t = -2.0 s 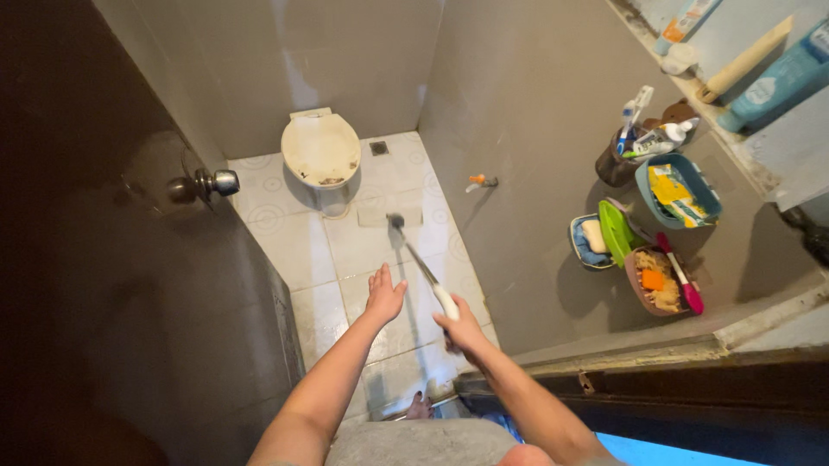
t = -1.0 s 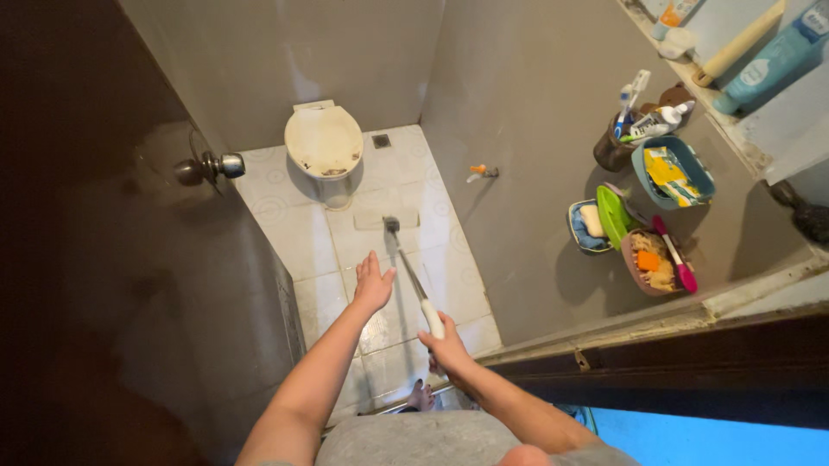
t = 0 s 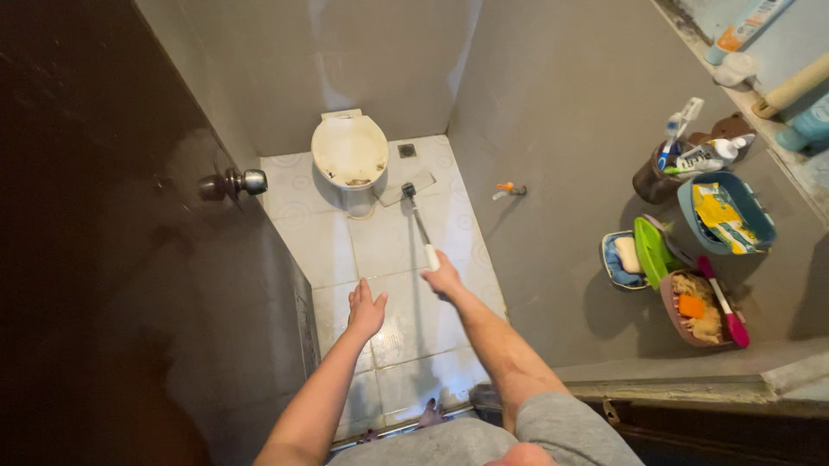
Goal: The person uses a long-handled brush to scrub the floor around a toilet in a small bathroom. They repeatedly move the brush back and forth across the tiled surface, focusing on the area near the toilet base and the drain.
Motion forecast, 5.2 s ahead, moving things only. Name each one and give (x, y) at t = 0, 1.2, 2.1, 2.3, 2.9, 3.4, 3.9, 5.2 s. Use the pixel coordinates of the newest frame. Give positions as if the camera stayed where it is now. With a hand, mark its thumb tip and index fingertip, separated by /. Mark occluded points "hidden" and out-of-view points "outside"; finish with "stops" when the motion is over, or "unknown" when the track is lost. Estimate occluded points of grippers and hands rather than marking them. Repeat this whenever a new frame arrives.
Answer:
long-handled floor brush with white grip: (421, 228) (447, 226) (482, 294) (482, 325) (473, 300) (455, 379) (458, 374) (441, 399)
left hand: (387, 292)/(361, 274) (439, 261)/(417, 239) (448, 285)/(427, 261) (462, 302)/(441, 275) (452, 328)/(432, 299) (428, 329)/(402, 304) (419, 358)/(392, 332) (423, 389)/(393, 361)
right hand: (420, 271)/(435, 245) (448, 275)/(462, 257) (491, 373)/(502, 351) (491, 414)/(502, 392) (474, 358)/(482, 350) (442, 452)/(452, 451) (454, 444)/(461, 435) outside

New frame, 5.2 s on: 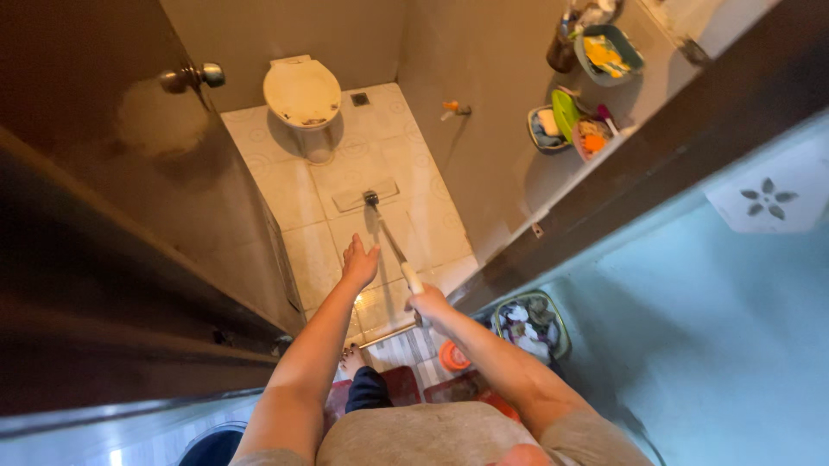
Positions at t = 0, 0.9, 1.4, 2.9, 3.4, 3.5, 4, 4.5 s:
long-handled floor brush with white grip: (394, 245) (377, 197) (394, 286) (371, 247) (391, 265) (378, 253) (335, 197) (414, 240)
left hand: (380, 245)/(353, 230) (365, 198)/(338, 188) (368, 237)/(340, 229) (348, 216)/(321, 209) (359, 213)/(331, 204) (356, 211)/(328, 202) (332, 215)/(305, 209) (366, 222)/(340, 213)
right hand: (409, 305)/(409, 297) (376, 238)/(381, 239) (421, 347)/(420, 336) (411, 308)/(409, 293) (435, 325)/(436, 317) (415, 311)/(414, 301) (357, 242)/(361, 238) (475, 288)/(472, 278)

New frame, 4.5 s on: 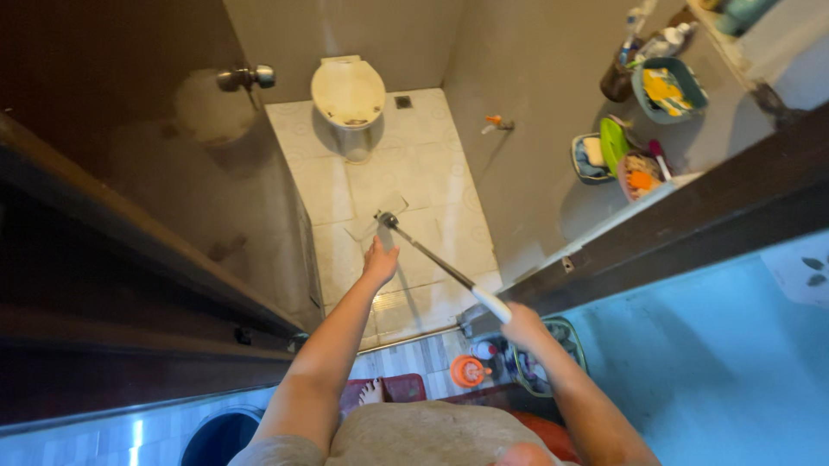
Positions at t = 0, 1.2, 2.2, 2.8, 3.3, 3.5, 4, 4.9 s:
long-handled floor brush with white grip: (446, 267) (428, 271) (385, 214) (448, 212) (413, 174) (408, 151) (449, 227) (448, 138)
left hand: (399, 245)/(373, 232) (390, 248)/(366, 235) (380, 230)/(357, 221) (409, 192)/(386, 180) (401, 173)/(379, 165) (391, 171)/(369, 164) (423, 188)/(404, 177) (421, 130)/(402, 121)
right hand: (504, 324)/(502, 312) (477, 327)/(473, 314) (412, 262)/(409, 255) (500, 255)/(496, 245) (437, 221)/(437, 216) (431, 196)/(430, 191) (481, 298)/(478, 285) (466, 187)/(464, 183)

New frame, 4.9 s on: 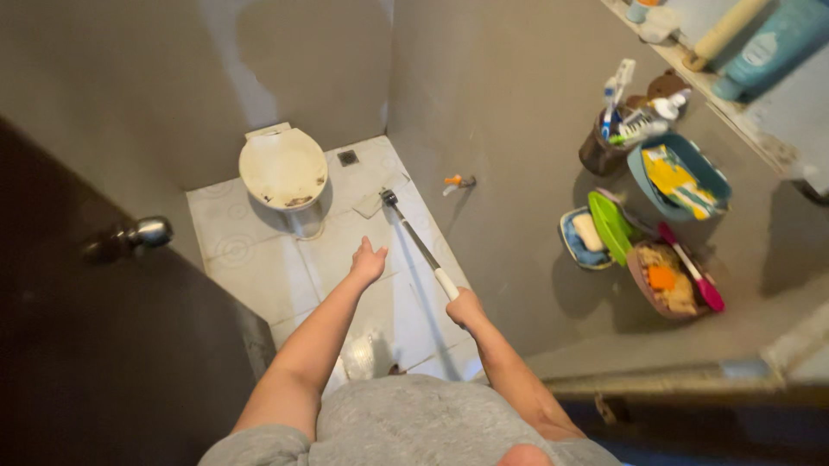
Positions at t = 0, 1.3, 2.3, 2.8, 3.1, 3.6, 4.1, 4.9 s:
long-handled floor brush with white grip: (422, 247) (386, 186) (363, 162) (390, 214) (400, 223) (361, 179) (394, 212) (396, 223)
left hand: (388, 245)/(363, 234) (363, 202)/(341, 195) (330, 185)/(310, 181) (353, 197)/(334, 192) (361, 203)/(342, 197) (317, 202)/(298, 199) (351, 206)/(331, 200) (383, 211)/(364, 203)
right hand: (455, 304)/(452, 297) (407, 235)/(406, 234) (374, 209)/(378, 205) (421, 278)/(422, 269) (438, 282)/(439, 274) (380, 226)/(382, 222) (434, 266)/(437, 263) (419, 289)/(424, 280)

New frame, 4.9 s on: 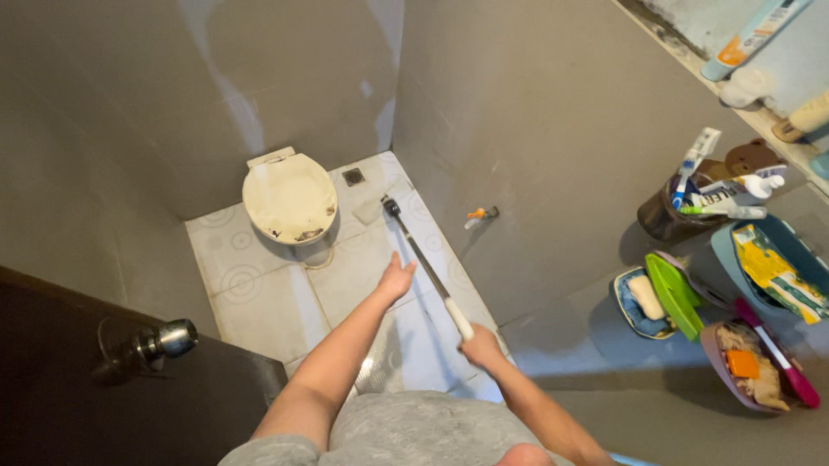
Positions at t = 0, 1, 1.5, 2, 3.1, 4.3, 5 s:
long-handled floor brush with white grip: (429, 271) (458, 303) (397, 244) (380, 237) (461, 442) (412, 450) outside
left hand: (416, 260)/(393, 249) (405, 270)/(381, 260) (398, 265)/(376, 255) (373, 264)/(349, 258) (444, 410)/(410, 398) (410, 439)/(375, 427) (392, 439)/(358, 430)
right hand: (457, 344)/(462, 333) (520, 383)/(513, 370) (417, 303)/(420, 293) (388, 284)/(398, 292) outside outside outside

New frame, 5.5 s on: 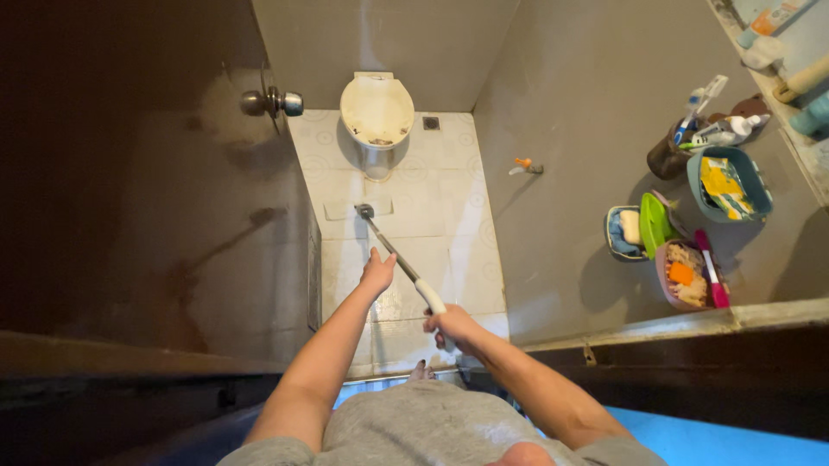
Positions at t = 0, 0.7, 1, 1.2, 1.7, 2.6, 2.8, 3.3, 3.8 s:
long-handled floor brush with white grip: (402, 263) (390, 228) (396, 242) (378, 225) (366, 177) (350, 130) (368, 144) (367, 153) (355, 116)
left hand: (396, 254)/(372, 245) (387, 237)/(364, 230) (393, 232)/(370, 226) (393, 226)/(371, 222) (363, 193)/(342, 193) (348, 149)/(328, 152) (354, 154)/(335, 156) (362, 162)/(342, 164) (354, 149)/(333, 152)
right hand: (428, 328)/(425, 315) (412, 285)/(412, 277) (432, 300)/(428, 291) (409, 283)/(407, 276) (396, 228)/(398, 225) (378, 173)/(381, 170) (403, 190)/(404, 186) (387, 202)/(392, 200) (364, 151)/(369, 156)

